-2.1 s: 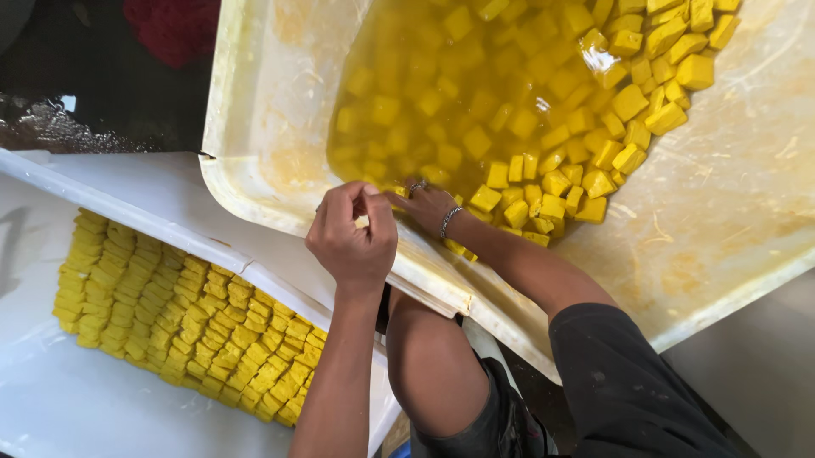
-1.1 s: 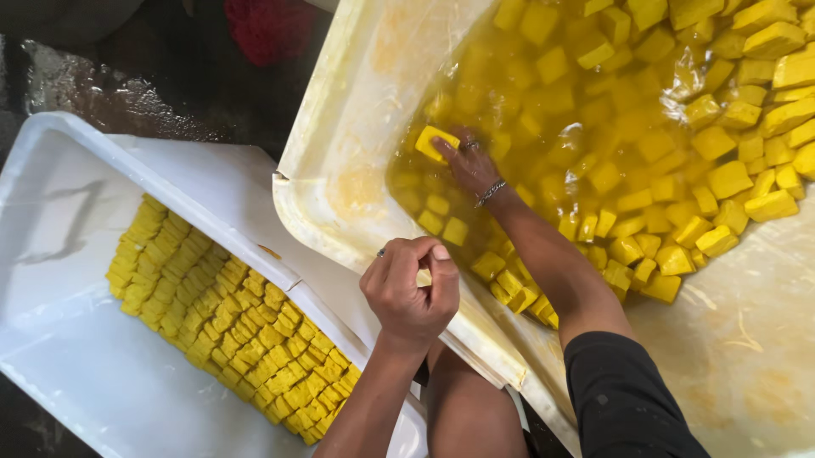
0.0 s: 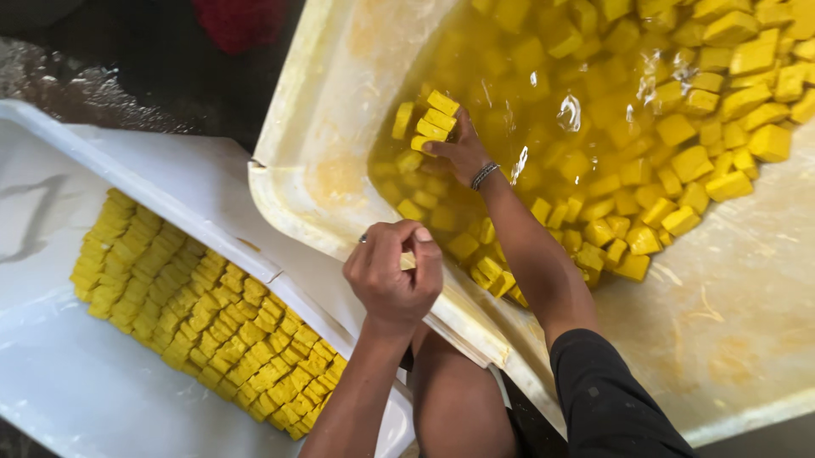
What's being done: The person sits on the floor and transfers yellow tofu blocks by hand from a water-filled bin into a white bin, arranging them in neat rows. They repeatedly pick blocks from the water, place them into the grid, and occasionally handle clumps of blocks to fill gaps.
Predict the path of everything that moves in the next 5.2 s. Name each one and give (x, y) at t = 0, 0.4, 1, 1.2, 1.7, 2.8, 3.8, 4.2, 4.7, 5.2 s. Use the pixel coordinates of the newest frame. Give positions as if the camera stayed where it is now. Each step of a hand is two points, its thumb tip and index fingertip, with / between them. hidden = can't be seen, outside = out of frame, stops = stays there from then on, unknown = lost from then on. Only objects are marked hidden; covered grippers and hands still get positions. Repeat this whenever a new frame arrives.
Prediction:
stack of yellow tofu blocks: (434, 122) (500, 107) (286, 311) (383, 323) (414, 316) hidden hidden hidden hidden hidden
single yellow tofu block: hidden hidden hidden hidden hidden hidden outside (760, 415) outside hidden
left hand: (418, 231)/(416, 231) (400, 214)/(404, 212) (274, 343)/(284, 332) (335, 334)/(338, 319) (415, 328)/(404, 304) (378, 414)/(371, 403) (374, 314)/(371, 309) (365, 309)/(362, 307) (341, 321)/(341, 323) (432, 229)/(431, 220)
right hand: (420, 143)/(438, 93) (488, 134)/(520, 78) (320, 328)/(271, 283) (401, 328)/(367, 319) (411, 314)/(408, 305) (405, 159)/(395, 144) outside (747, 427)/(745, 397) outside (713, 165)/(693, 146)

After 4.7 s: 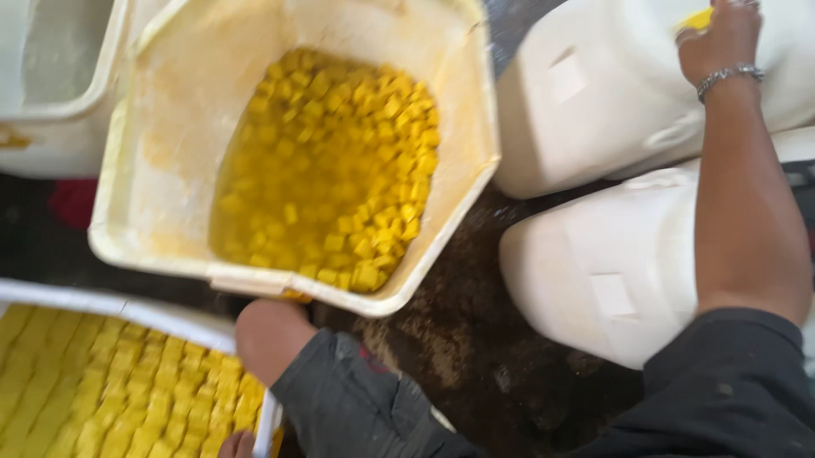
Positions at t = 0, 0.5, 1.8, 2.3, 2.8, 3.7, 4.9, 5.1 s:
stack of yellow tofu blocks: hidden hidden (420, 170) (402, 165) (311, 173) (309, 161) (91, 339) (176, 430)
left hand: (245, 405)/(248, 410) (240, 240)/(239, 236) (252, 240)/(250, 243) (248, 242)/(248, 242) (243, 241)/(243, 241) (259, 241)/(253, 242) (136, 404)/(153, 396) outside
right hand: (687, 29)/(709, 0) (425, 162)/(413, 160) (418, 179)/(417, 158) (409, 178)/(397, 156) (309, 186)/(310, 164) (313, 179)/(302, 149) (112, 345)/(107, 325) (210, 437)/(152, 427)

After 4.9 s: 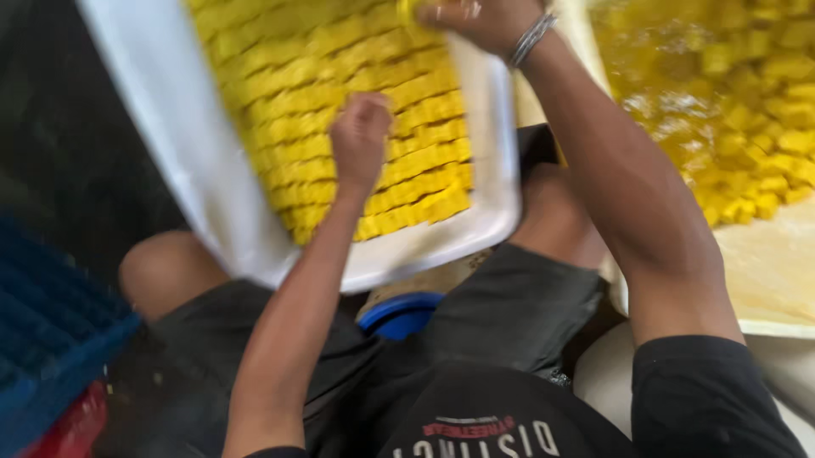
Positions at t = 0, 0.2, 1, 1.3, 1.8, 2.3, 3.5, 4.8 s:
stack of yellow tofu blocks: (413, 10) (356, 144) (418, 216) (411, 220) hidden hidden hidden hidden
stack of yellow tofu blocks: hidden hidden hidden hidden hidden hidden (582, 144) (543, 149)
left hand: (378, 104)/(386, 111) (292, 155)/(298, 153) (409, 222)/(408, 211) (405, 226)/(400, 212) (398, 229)/(397, 205) (374, 223)/(348, 215) outside/(574, 3) (573, 5)/(572, 8)
right hand: (419, 39)/(430, 14) (367, 179)/(346, 120) (433, 226)/(424, 205) (416, 224)/(412, 214) (342, 205)/(335, 176) (705, 90)/(702, 82) (570, 147)/(592, 128) (527, 155)/(562, 130)

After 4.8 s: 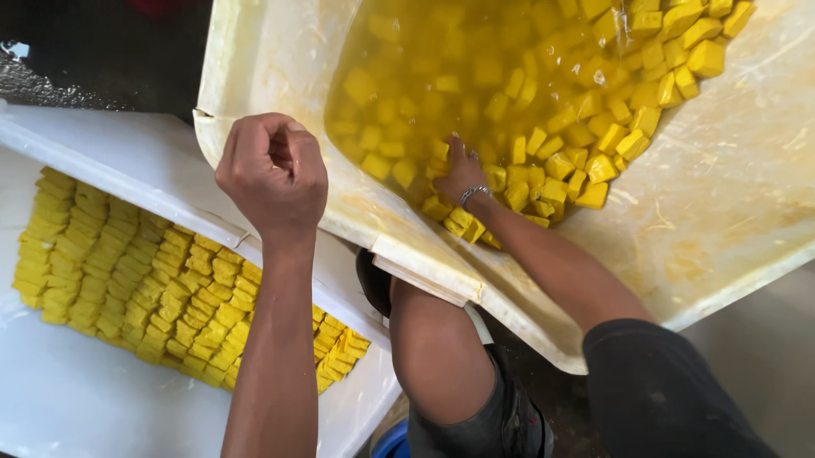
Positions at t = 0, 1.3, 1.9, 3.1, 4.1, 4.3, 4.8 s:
stack of yellow tofu blocks: (439, 160) (394, 165) (394, 158) (206, 422) (263, 358) (274, 358) (275, 343)
left hand: (291, 127)/(292, 132) (295, 121)/(296, 128) (304, 122)/(304, 127) (181, 425)/(184, 385) (233, 393)/(252, 330) (246, 396)/(258, 331) (204, 386)/(214, 354)
right hand: (428, 177)/(443, 128) (401, 192)/(375, 155) (402, 187)/(385, 137) (231, 438)/outside (275, 391)/(234, 350) (298, 382)/(248, 357) (298, 361)/(249, 328)

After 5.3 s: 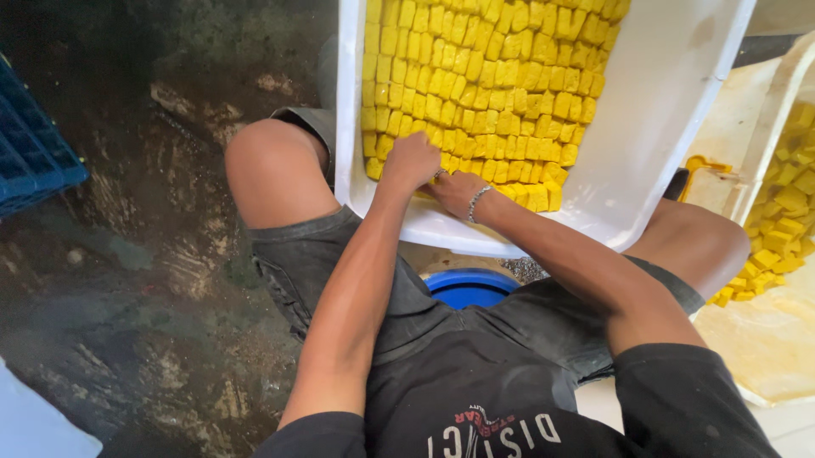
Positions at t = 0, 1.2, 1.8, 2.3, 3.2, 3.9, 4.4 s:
stack of yellow tofu blocks: hidden hidden hidden hidden (599, 143) (592, 83) (512, 129)
left hand: (434, 143)/(428, 142) (407, 108)/(396, 95) (432, 217)/(434, 210) (410, 231)/(405, 222) (440, 230)/(436, 219) (558, 59)/(568, 33) (454, 123)/(486, 97)
right hand: (434, 196)/(410, 185) outside (605, 212)/(622, 215) (606, 164)/(625, 149) (588, 145)/(612, 135) (574, 127)/(632, 88) (499, 159)/(540, 129)

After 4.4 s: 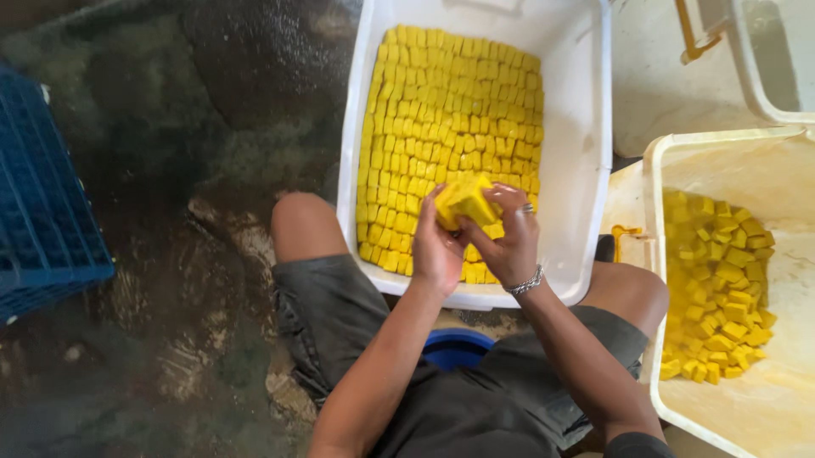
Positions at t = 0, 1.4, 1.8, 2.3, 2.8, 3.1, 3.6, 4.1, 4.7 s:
left hand: (424, 200)/(447, 185) (363, 199)/(345, 178) (358, 177)/(331, 143) (639, 237)/(629, 221) (639, 233)/(625, 217) (638, 232)/(627, 220) (641, 230)/(634, 221) (645, 230)/(640, 223) (637, 229)/(631, 222)
right hand: (460, 225)/(484, 197) (362, 261)/(364, 258) (368, 241)/(358, 216) (697, 330)/(693, 325) (618, 388)/(617, 380) (613, 369)/(620, 360) (581, 304)/(598, 297) (589, 278)/(596, 261) (662, 292)/(688, 292)

